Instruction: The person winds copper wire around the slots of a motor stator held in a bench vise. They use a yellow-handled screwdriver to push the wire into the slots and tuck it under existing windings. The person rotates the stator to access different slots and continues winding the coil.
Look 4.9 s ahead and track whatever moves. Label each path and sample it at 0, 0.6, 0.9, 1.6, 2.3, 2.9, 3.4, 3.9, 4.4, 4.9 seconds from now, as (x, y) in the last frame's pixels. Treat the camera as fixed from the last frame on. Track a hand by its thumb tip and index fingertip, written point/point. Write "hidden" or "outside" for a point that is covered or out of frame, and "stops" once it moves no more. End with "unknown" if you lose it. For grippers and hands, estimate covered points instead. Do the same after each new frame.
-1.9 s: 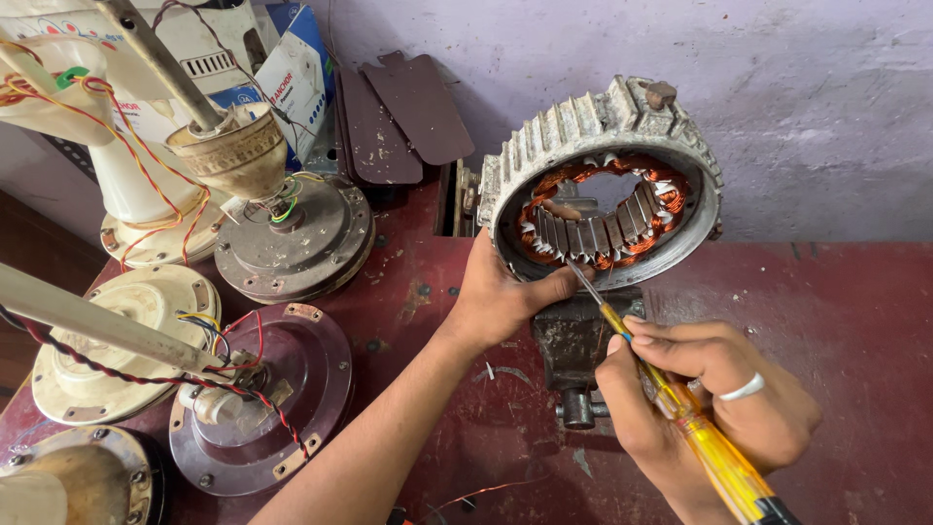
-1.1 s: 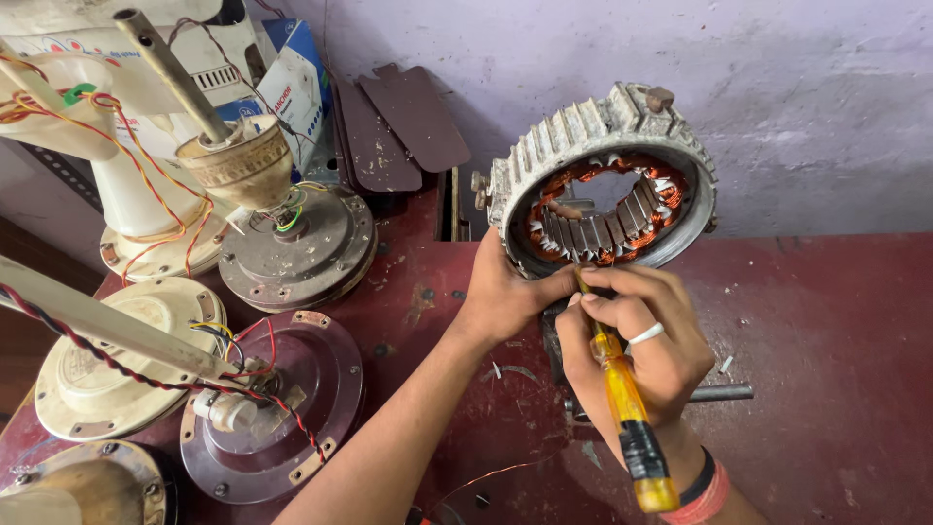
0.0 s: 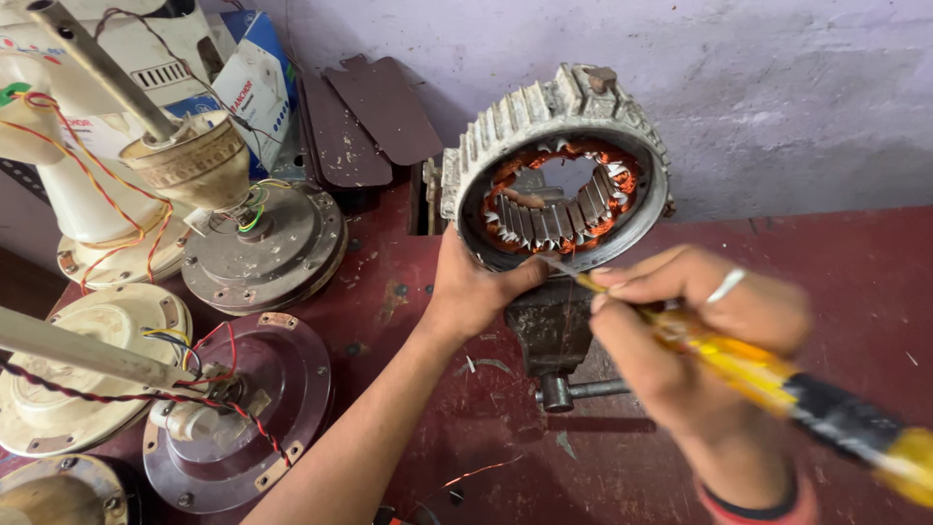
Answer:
yellow-handled screwdriver: (736, 365) (744, 325) (749, 321) (763, 324) (705, 371) (627, 367) (619, 357) (629, 364) (636, 376) (687, 371)
right hand: (606, 281)/(621, 291) (633, 266)/(661, 284) (640, 268)/(662, 287) (667, 259)/(684, 275) (634, 285)/(651, 301) (585, 287)/(601, 298) (578, 276)/(595, 286) (589, 278)/(606, 296) (599, 295)/(614, 317) (623, 292)/(639, 300)

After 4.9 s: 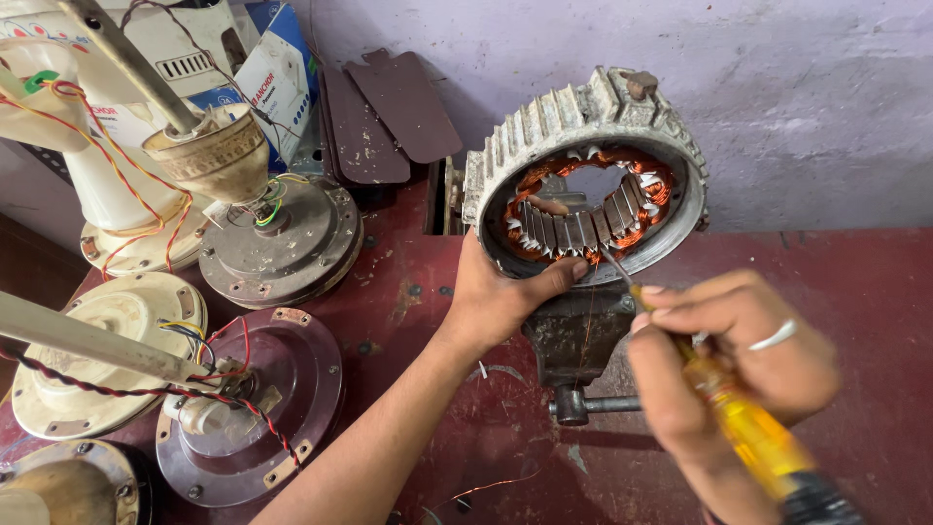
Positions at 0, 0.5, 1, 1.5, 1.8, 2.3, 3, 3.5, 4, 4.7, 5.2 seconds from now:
yellow-handled screwdriver: (717, 397) (805, 327) (792, 214) (762, 220) (763, 224) (732, 277) (662, 395) (879, 303) (700, 331) (662, 347) (662, 347)
left hand: (587, 272)/(560, 220) (584, 272)/(559, 220) (585, 276)/(560, 221) (582, 275)/(558, 221) (580, 273)/(556, 219) (575, 274)/(557, 219) (574, 274)/(558, 218) (576, 273)/(556, 218) (576, 272)/(558, 219) (576, 272)/(556, 217) (568, 268)/(555, 219)
right hand: (650, 308)/(667, 319) (715, 270)/(728, 251) (693, 232)/(692, 217) (679, 233)/(680, 219) (670, 228)/(680, 226) (639, 270)/(658, 256) (634, 330)/(645, 338) (840, 227)/(864, 236) (661, 310)/(678, 307) (607, 262)/(635, 168) (581, 270)/(611, 182)

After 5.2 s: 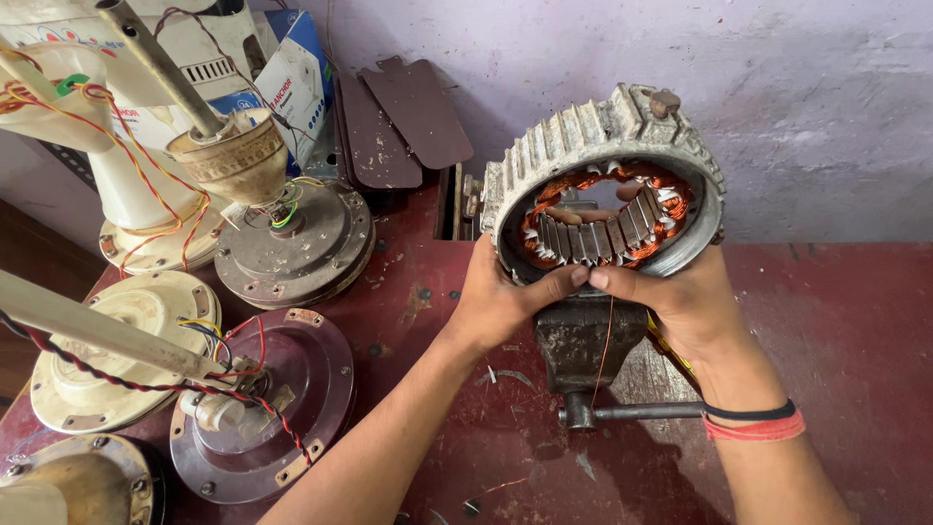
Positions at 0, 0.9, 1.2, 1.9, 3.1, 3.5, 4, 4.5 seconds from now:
thin copper wire strand: (606, 343) (606, 343) (616, 329) (551, 419) (659, 392) (619, 356) (620, 391) (605, 375)
right hand: (598, 278)/(628, 191) (659, 326)/(675, 288) (588, 374)/(592, 349) outside (655, 310)/(649, 274) (619, 280)/(621, 231) (619, 352)/(635, 324) (625, 288)/(628, 257)

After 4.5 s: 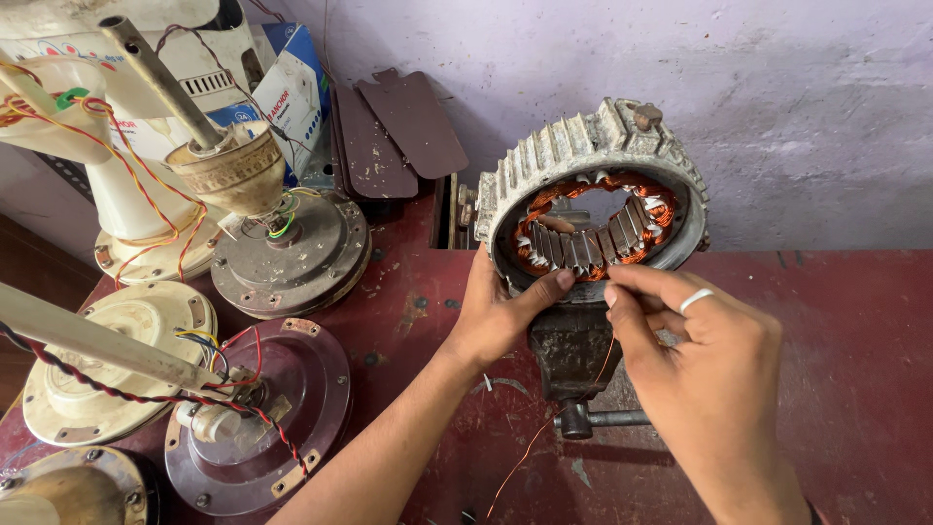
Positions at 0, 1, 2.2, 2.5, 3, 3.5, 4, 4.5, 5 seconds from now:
thin copper wire strand: (595, 379) (557, 405) (535, 380) (533, 378) (527, 383) (526, 388) (520, 390) (512, 393) (514, 397)
left hand: (575, 275)/(563, 235) (582, 288)/(566, 234) (580, 287)/(561, 223) (579, 286)/(572, 231) (569, 280)/(565, 222) (572, 287)/(571, 231) (571, 286)/(571, 232) (574, 289)/(570, 230) (581, 299)/(571, 230)
right hand: (614, 295)/(617, 264) (600, 280)/(598, 255) (594, 305)/(590, 281) (586, 325)/(590, 281) (580, 317)/(588, 290) (594, 307)/(601, 287) (589, 317)/(604, 309) (587, 335)/(603, 326) (583, 360)/(604, 356)

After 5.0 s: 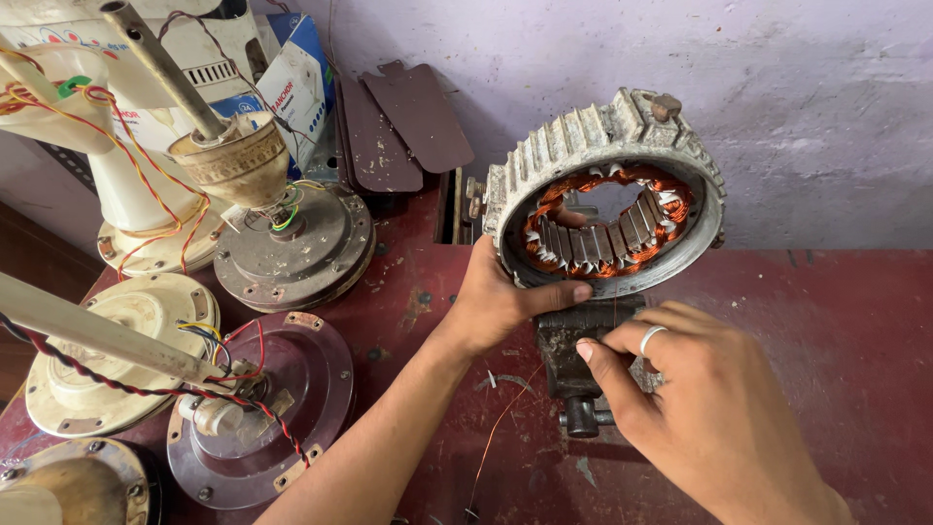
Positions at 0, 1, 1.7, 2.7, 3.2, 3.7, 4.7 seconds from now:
thin copper wire strand: (519, 394) (514, 387) (510, 394) (569, 379) stops
left hand: (588, 294)/(578, 224) (593, 287)/(580, 228) (591, 288)/(580, 231) (586, 274)/(574, 221) (589, 285)/(570, 218) (585, 286)/(574, 232) (596, 283)/(583, 236)
right hand: (590, 356)/(611, 352) (577, 351)/(584, 341) (566, 381)/(590, 389) (679, 263)/(704, 170) (609, 282)/(627, 190) (602, 287)/(629, 193) (611, 277)/(612, 229)

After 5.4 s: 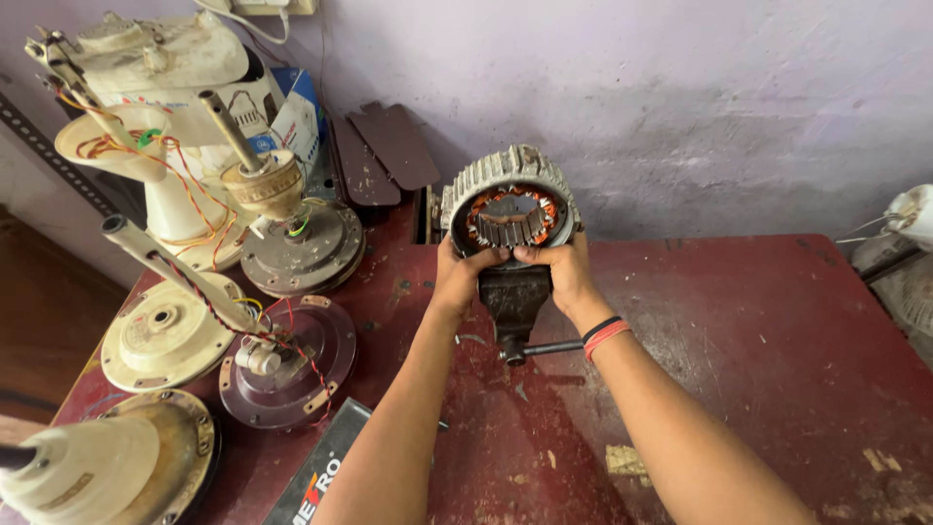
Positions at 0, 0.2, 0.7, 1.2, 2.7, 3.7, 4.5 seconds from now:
thin copper wire strand: (499, 314) (502, 314) (508, 315) (491, 431) (480, 430) (499, 402) (493, 389)
left hand: (503, 254)/(489, 226) (503, 250)/(485, 226) (504, 308)/(482, 295) (474, 521)/(475, 500) (458, 519)/(461, 498) (482, 458)/(500, 458) (512, 300)/(530, 293)

